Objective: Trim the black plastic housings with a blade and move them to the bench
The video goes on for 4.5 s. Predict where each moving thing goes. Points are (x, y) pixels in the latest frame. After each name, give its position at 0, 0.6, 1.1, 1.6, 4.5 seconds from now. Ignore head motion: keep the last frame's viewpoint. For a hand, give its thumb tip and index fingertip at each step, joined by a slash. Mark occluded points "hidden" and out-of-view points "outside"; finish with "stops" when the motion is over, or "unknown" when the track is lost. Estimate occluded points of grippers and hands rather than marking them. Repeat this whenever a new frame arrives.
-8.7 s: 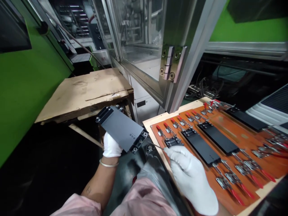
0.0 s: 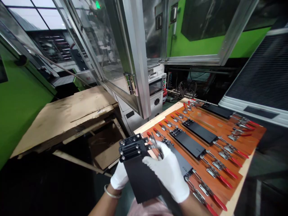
stack of black plastic housings: (140, 171) (153, 168) (153, 181) (148, 183) (134, 197)
thin metal trimming blade: (157, 146) (164, 145) (160, 145) (153, 149) hidden
left hand: (134, 158)/(134, 156) (154, 160)/(154, 151) (137, 156)/(155, 157) (133, 155)/(142, 151) (114, 168)/(128, 157)
right hand: (147, 156)/(149, 143) (155, 153)/(159, 139) (153, 149)/(156, 145) (149, 153)/(146, 153) (146, 174)/(143, 182)

